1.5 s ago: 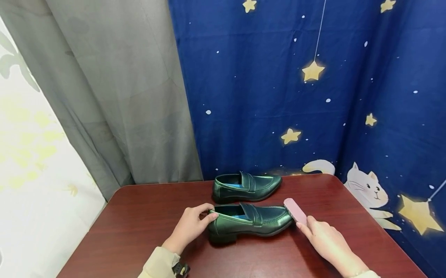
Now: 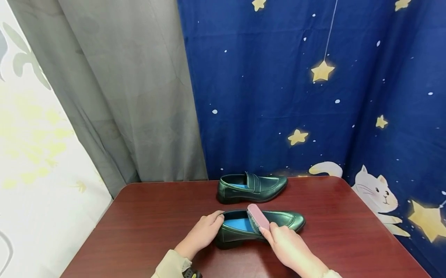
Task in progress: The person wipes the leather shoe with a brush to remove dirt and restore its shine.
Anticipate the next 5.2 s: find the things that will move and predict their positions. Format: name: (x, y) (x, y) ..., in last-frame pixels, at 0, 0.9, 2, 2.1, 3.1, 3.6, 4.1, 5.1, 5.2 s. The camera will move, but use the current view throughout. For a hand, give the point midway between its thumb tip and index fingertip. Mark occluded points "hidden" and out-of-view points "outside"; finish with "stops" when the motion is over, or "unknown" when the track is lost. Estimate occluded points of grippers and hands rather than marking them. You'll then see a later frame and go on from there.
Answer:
dark green leather loafer: (258, 230) (259, 227) (257, 226) (258, 226) (257, 217) (255, 216) stops
pink shoe brush: (261, 220) (287, 220) (302, 220) (302, 220) (300, 212) (300, 211) (296, 212) (285, 209) (282, 209)
left hand: (222, 214) (222, 216) (220, 219) (220, 218) (221, 213) (223, 218) (218, 220) (216, 223) (216, 223)
right hand: (262, 235) (287, 234) (302, 235) (302, 235) (300, 229) (299, 228) (294, 228) (284, 225) (282, 224)

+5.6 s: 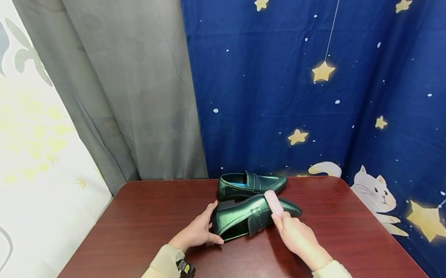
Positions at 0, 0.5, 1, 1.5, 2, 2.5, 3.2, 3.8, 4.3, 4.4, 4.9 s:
pink shoe brush: (275, 206) (263, 206) (255, 208) (243, 213) (228, 222) (222, 227) (221, 231) (223, 225) (232, 214) (233, 214) (239, 213)
right hand: (275, 222) (264, 222) (256, 224) (244, 229) (231, 237) (225, 243) (223, 246) (227, 239) (235, 230) (236, 229) (241, 231)

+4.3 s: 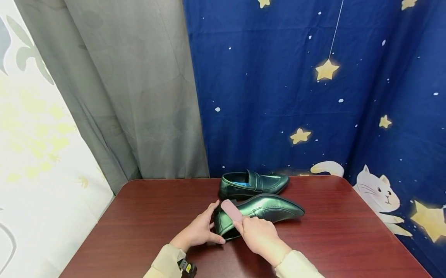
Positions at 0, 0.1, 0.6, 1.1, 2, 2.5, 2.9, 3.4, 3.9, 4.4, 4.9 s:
pink shoe brush: (234, 213) (235, 213) (241, 213) (250, 210) (270, 207) (282, 206) (291, 208) (306, 213) (309, 215) (308, 215) (303, 212)
right hand: (237, 229) (238, 229) (243, 231) (252, 228) (269, 223) (281, 224) (289, 224) (301, 228) (305, 229) (304, 228) (299, 228)

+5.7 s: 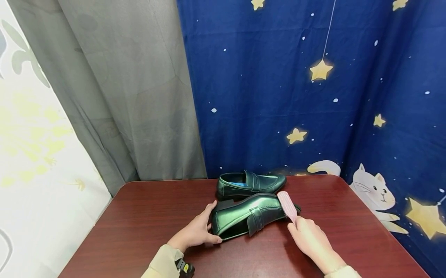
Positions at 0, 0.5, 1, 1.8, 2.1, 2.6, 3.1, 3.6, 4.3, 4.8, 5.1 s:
pink shoe brush: (289, 208) (271, 205) (261, 207) (245, 212) (238, 215) (225, 223) (222, 227) (230, 222) (241, 216) (245, 215) (248, 214)
right hand: (290, 229) (274, 225) (266, 228) (251, 232) (244, 236) (234, 242) (231, 246) (239, 241) (249, 235) (252, 234) (256, 233)

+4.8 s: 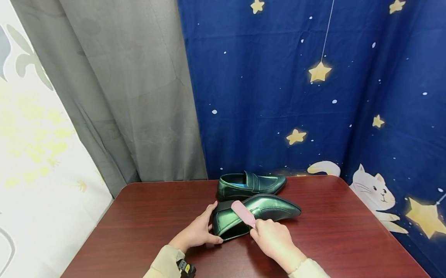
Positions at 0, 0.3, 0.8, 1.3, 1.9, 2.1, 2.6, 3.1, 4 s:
pink shoe brush: (245, 215) (249, 214) (258, 211) (282, 210) (301, 215) (310, 214) (322, 221) (322, 229) hidden
left hand: (215, 221) (216, 221) (216, 221) (216, 220) (215, 219) (216, 219) (220, 214) (221, 203) (222, 197)
right hand: (253, 234) (256, 233) (266, 231) (286, 231) (305, 236) (312, 235) (325, 239) (326, 248) unknown

